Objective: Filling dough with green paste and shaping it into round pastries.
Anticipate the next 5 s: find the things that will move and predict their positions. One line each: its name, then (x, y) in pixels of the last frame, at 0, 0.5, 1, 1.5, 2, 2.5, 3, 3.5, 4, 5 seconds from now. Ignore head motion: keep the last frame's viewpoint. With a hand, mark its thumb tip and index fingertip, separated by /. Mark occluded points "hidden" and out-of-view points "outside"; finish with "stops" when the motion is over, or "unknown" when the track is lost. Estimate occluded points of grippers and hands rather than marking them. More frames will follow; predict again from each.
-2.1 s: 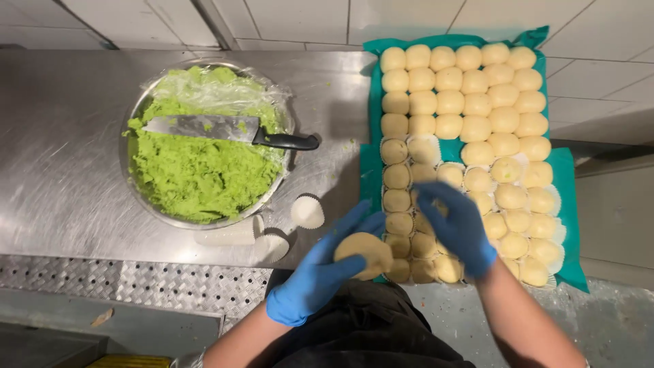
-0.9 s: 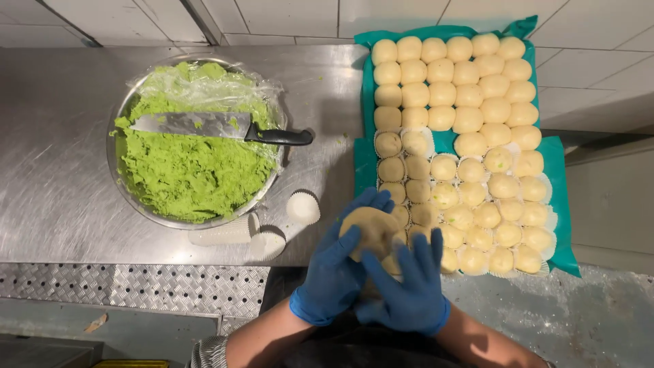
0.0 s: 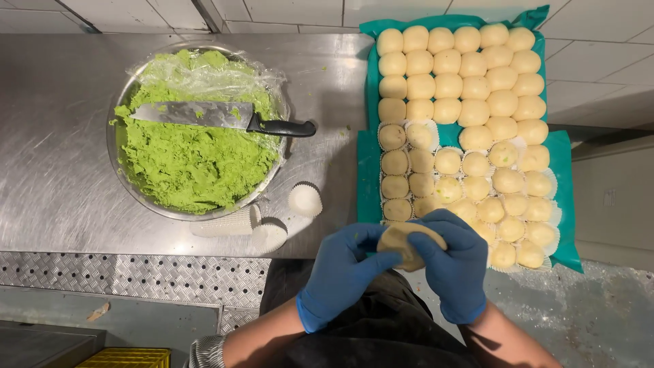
flattened dough disc: (410, 244) (407, 250) (402, 251) (394, 262) (392, 256) (401, 257) (391, 268) (378, 274) (342, 259) (141, 214)
left hand: (391, 253)/(387, 235) (388, 252)/(388, 238) (384, 254)/(381, 245) (382, 254)/(379, 230) (378, 256)/(376, 244) (380, 258)/(378, 247) (377, 261)/(375, 255) (377, 260)/(369, 259) (324, 255)/(326, 219) (101, 214)/(144, 198)
right hand: (411, 241)/(409, 228) (416, 252)/(414, 231) (407, 254)/(414, 219) (398, 264)/(396, 241) (402, 254)/(401, 250) (408, 252)/(404, 251) (403, 265)/(402, 233) (390, 272)/(386, 255) (358, 259)/(358, 246) (222, 183)/(224, 160)

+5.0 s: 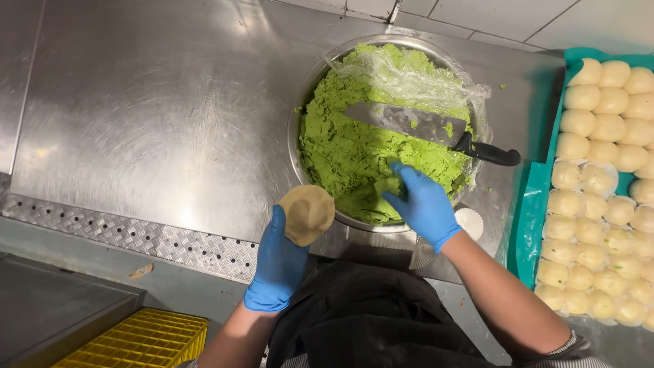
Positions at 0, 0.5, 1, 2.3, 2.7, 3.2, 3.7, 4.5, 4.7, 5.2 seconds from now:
flattened dough disc: (307, 214) (318, 207) (348, 207) (311, 198) (318, 200) (343, 206) (331, 200) (326, 203) (315, 199) (317, 200)
lump of green paste: hidden hidden (413, 191) (313, 198) (320, 201) (346, 208) (336, 197) (330, 201) (320, 197) (321, 199)
left hand: (274, 209)/(302, 194) (286, 198)/(315, 188) (319, 196)/(347, 182) (287, 190)/(306, 178) (292, 190)/(313, 179) (332, 198)/(351, 185) (330, 197)/(337, 181) (322, 202)/(326, 183) (310, 198)/(317, 181) (309, 198)/(318, 181)
right hand: (385, 194)/(391, 170) (392, 189)/(396, 173) (421, 202)/(418, 175) (402, 211)/(403, 184) (386, 190)/(383, 183) (363, 218)/(355, 206) (391, 184)/(395, 170) (389, 225)/(391, 200) (432, 246)/(446, 241) (444, 252)/(453, 248)

